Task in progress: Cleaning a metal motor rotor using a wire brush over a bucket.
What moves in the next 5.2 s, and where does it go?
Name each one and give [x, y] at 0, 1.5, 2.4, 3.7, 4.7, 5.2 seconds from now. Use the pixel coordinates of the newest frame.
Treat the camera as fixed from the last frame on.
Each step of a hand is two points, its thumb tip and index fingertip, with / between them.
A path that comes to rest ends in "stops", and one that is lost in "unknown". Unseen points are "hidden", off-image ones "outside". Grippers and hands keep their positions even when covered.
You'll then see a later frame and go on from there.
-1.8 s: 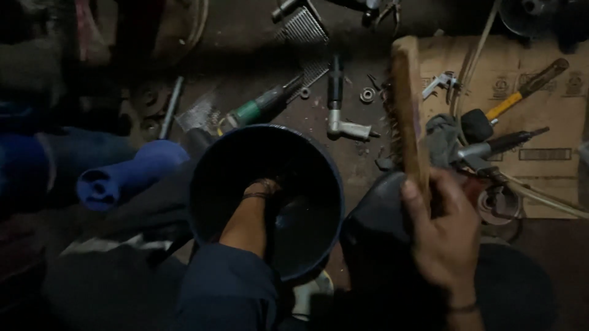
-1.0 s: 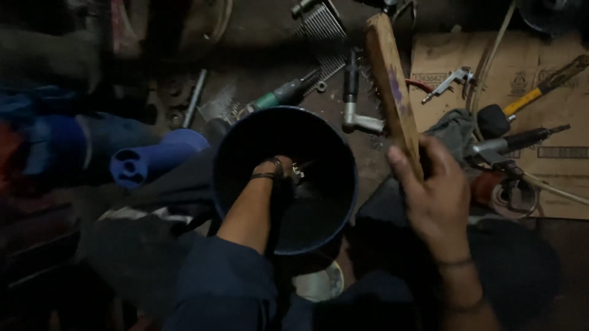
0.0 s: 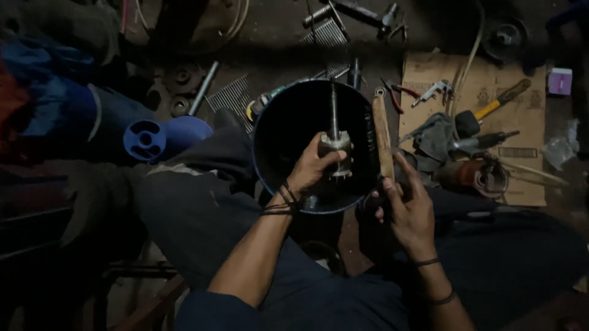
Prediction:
wooden wire brush: [383, 140] [375, 162] [365, 139] [382, 143] [363, 136] [368, 108]
metal motor rotor with shaft: [336, 150] [331, 144] [329, 136] [331, 145] [335, 150] [341, 149]
left hand: [354, 157]/[339, 137] [340, 162]/[334, 131] [341, 157]/[327, 127] [353, 164]/[337, 133] [339, 170]/[338, 135] [342, 174]/[344, 137]
right hand: [385, 180]/[396, 156] [385, 211]/[389, 186] [369, 178]/[371, 160] [385, 183]/[394, 156] [371, 186]/[372, 165] [375, 153]/[372, 137]

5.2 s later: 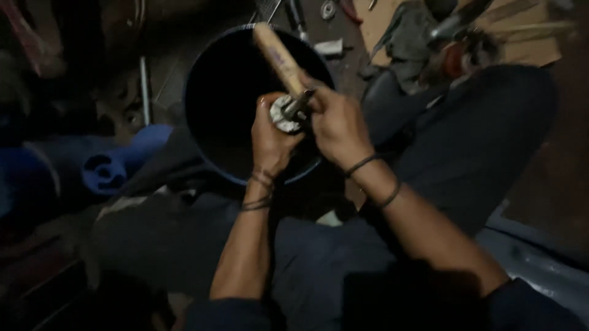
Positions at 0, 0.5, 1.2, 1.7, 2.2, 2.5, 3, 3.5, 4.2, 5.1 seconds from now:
wooden wire brush: [281, 63] [304, 79] [353, 95] [335, 117] [284, 79] [312, 139] [297, 99] [308, 71] [379, 62] [370, 109]
metal motor rotor with shaft: [287, 115] [295, 130] [276, 124] [278, 124] [285, 133] [282, 134] [281, 135] [292, 121] [289, 136] [265, 126]
left hand: [301, 139]/[283, 100] [307, 140]/[291, 103] [306, 137]/[273, 107] [306, 135]/[277, 107] [296, 146]/[284, 108] [299, 146]/[283, 107] [303, 153]/[284, 115] [301, 146]/[287, 111] [309, 154]/[276, 110] [293, 142]/[270, 109]
right hand: [314, 110]/[303, 93] [335, 120]/[326, 96] [373, 144]/[370, 115] [356, 170]/[354, 136] [324, 131]/[312, 111] [340, 179]/[334, 155] [325, 147]/[319, 122] [330, 120]/[319, 107] [400, 126]/[405, 98] [393, 166]/[394, 130]

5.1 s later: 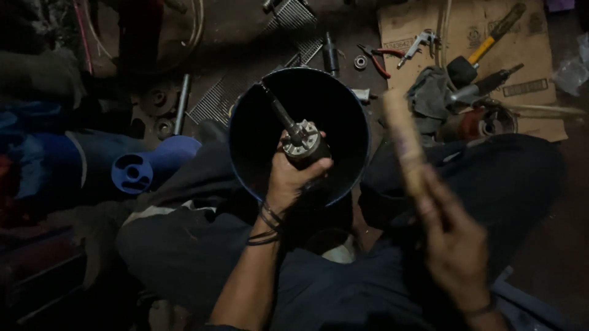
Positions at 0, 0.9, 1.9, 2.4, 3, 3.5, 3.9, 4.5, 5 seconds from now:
wooden wire brush: [407, 147] [362, 147] [358, 129] [361, 163] [369, 182] [380, 169] [361, 153] [341, 124] [364, 122]
metal motor rotor with shaft: [304, 145] [321, 138] [335, 154] [327, 151] [311, 147] [309, 145] [309, 146] [310, 147] [314, 144]
left hand: [327, 164]/[311, 130] [338, 165]/[315, 132] [347, 177]/[329, 141] [339, 170]/[318, 139] [330, 166]/[310, 129] [330, 160]/[304, 137] [335, 162]/[308, 136] [331, 163]/[308, 141] [328, 168]/[308, 140]
right hand: [422, 204]/[427, 171] [379, 200]/[375, 172] [369, 175]/[368, 148] [377, 213]/[379, 186] [396, 237]/[397, 204] [402, 225]/[403, 192] [388, 202]/[382, 177] [377, 172]/[367, 150] [400, 179]/[393, 155]

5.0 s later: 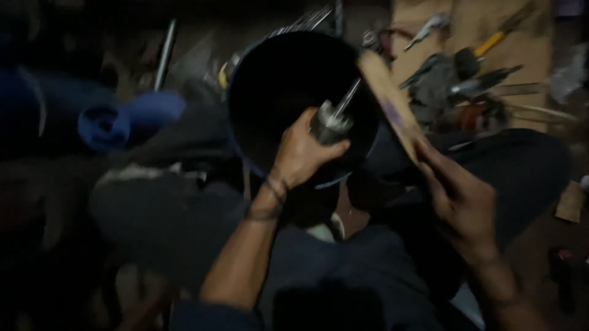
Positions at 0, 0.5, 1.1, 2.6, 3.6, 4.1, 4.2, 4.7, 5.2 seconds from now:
wooden wire brush: [392, 109] [387, 127] [396, 152] [381, 150] [396, 132] [393, 134] [395, 134] [374, 164] [366, 157]
metal motor rotor with shaft: [330, 125] [318, 127] [328, 137] [329, 124] [326, 138] [321, 134] [319, 130] [314, 127] [317, 140]
left hand: [342, 152]/[324, 120] [342, 148]/[322, 131] [347, 158]/[324, 124] [335, 151]/[317, 114] [342, 163]/[318, 123] [334, 152]/[328, 125] [337, 150]/[316, 116] [317, 150]/[304, 115] [328, 160]/[308, 128]
right hand: [418, 175]/[417, 149] [410, 180]/[407, 156] [420, 197]/[417, 174] [387, 206]/[388, 180] [401, 189]/[419, 156] [401, 197]/[415, 162] [402, 197]/[414, 164] [388, 219]/[388, 192] [376, 208]/[377, 184]

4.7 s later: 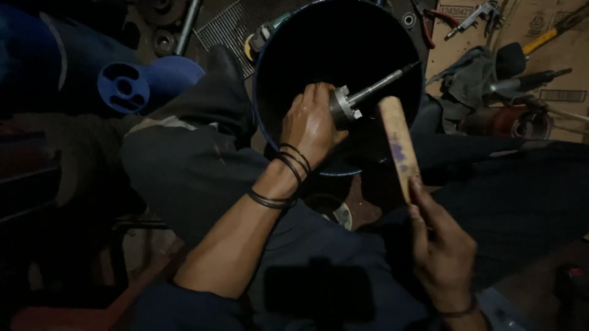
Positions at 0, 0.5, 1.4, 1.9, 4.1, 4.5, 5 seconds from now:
wooden wire brush: [400, 150] [394, 142] [402, 78] [449, 61] [407, 116] [432, 122] [427, 128]
metal motor rotor with shaft: [340, 106] [341, 120] [340, 116] [329, 115] [325, 131] [332, 120] [332, 118]
left hand: [340, 131]/[332, 91] [350, 143]/[332, 106] [354, 141]/[327, 104] [338, 134]/[318, 101] [342, 133]/[335, 122] [355, 132]/[333, 107] [357, 141]/[332, 109]
right hand: [408, 210]/[412, 181] [397, 197]/[402, 171] [398, 148]/[405, 128] [443, 111]/[459, 88] [410, 135]/[416, 143] [425, 161]/[446, 133] [430, 186]/[446, 153]

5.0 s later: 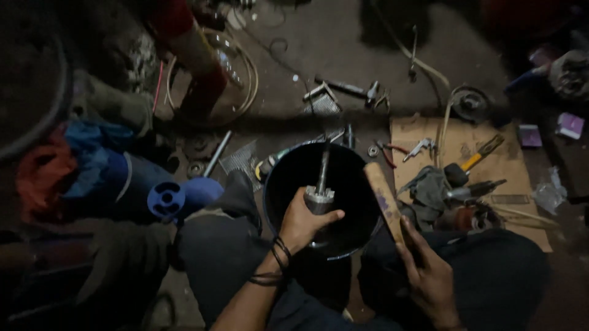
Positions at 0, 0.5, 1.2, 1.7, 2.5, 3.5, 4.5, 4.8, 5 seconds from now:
wooden wire brush: [386, 204] [379, 227] [398, 198] [388, 200] [392, 210] [407, 219] [389, 220] [387, 219] [384, 219]
metal motor rotor with shaft: [318, 201] [321, 201] [328, 205] [337, 196] [338, 208] [330, 199] [324, 200] [332, 201] [331, 200]
left hand: [338, 216]/[318, 195] [333, 218]/[319, 188] [339, 221]/[324, 201] [341, 209]/[322, 188] [345, 216]/[340, 192] [339, 212]/[337, 190] [335, 207]/[327, 191] [338, 206]/[340, 191] [341, 209]/[341, 195]
right hand: [398, 247]/[403, 221] [401, 272]/[405, 244] [408, 241]/[416, 217] [394, 241]/[398, 216] [394, 255]/[404, 229] [416, 267]/[426, 238] [401, 266]/[407, 236] [398, 265]/[406, 236] [396, 264]/[403, 235]

